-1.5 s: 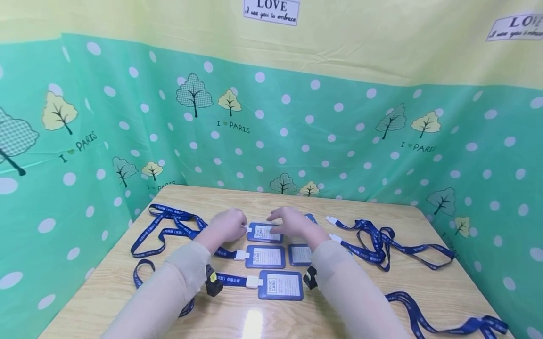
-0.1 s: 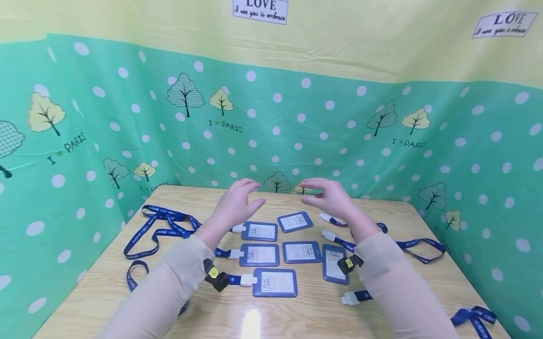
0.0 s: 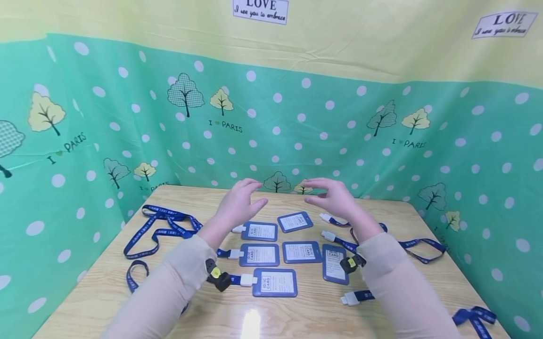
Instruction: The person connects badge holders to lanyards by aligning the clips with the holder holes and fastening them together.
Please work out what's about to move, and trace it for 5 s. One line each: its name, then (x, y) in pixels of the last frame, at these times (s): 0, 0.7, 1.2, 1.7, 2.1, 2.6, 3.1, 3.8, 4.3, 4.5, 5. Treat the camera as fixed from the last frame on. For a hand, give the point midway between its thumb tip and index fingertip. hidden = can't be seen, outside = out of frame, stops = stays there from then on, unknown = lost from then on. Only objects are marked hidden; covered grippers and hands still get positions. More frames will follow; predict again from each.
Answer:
left hand: (261, 193) (275, 194) (281, 198) (285, 203) (287, 209) (289, 214) (289, 216) (288, 216) (289, 218) (289, 218) (292, 208)
right hand: (301, 193) (323, 190) (328, 199) (326, 207) (325, 212) (325, 217) (325, 220) (326, 221) (325, 225) stops

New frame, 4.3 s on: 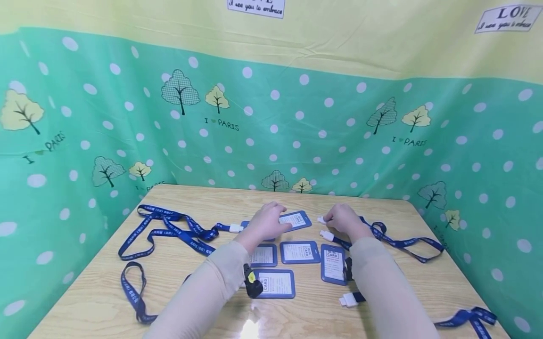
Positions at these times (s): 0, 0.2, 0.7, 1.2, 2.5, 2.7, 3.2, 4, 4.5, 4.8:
blue lanyard with white clip: (378, 233) (379, 232) (384, 233) (388, 233) (395, 223) (396, 217) (392, 213) (384, 214) (380, 211) (377, 210)
left hand: (286, 218) (286, 218) (289, 208) (291, 212) (284, 230) stops

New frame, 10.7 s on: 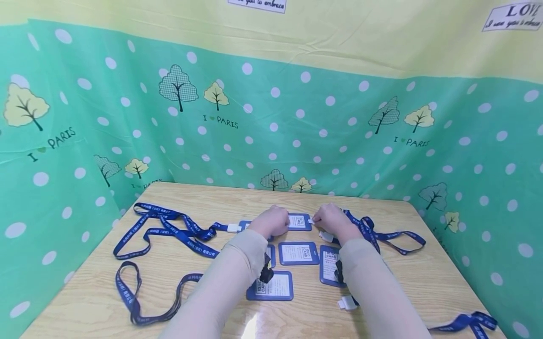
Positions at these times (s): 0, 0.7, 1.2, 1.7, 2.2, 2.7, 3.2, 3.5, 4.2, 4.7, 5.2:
left hand: (281, 231) (280, 231) (280, 231) (282, 225) (284, 222) (286, 212) (290, 206) (291, 205) (292, 214) (290, 221) (284, 230)
right hand: (311, 225) (311, 226) (310, 225) (310, 223) (314, 216) (314, 204) (323, 195) (331, 192) (340, 199) (333, 219) (325, 232)

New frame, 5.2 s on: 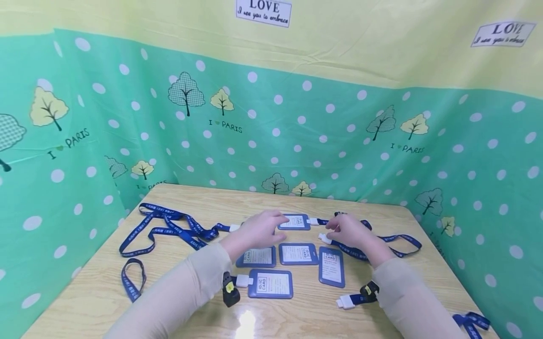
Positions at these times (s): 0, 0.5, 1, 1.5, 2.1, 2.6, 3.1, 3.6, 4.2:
blue lanyard with white clip: (348, 250) (324, 238) (322, 237) (327, 235) (333, 237) stops
left hand: (285, 230) (279, 234) (277, 234) (279, 231) (280, 229) (281, 217) (300, 227) (310, 242) (301, 256)
right hand: (324, 233) (321, 241) (320, 241) (327, 239) (332, 239) stops

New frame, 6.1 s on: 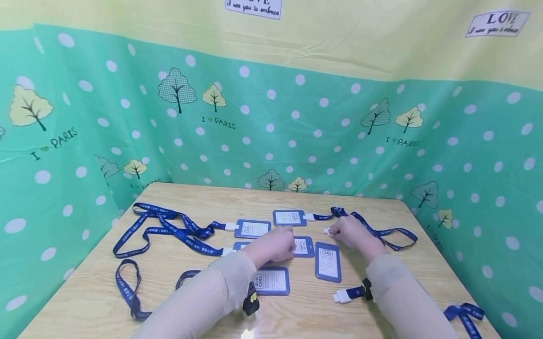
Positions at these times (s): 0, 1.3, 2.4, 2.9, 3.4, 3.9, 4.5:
blue lanyard with white clip: (329, 231) (329, 231) (328, 232) (325, 233) (321, 234) stops
left hand: (291, 256) (290, 249) stops
right hand: (328, 237) (328, 237) (327, 239) (324, 239) (319, 240) stops

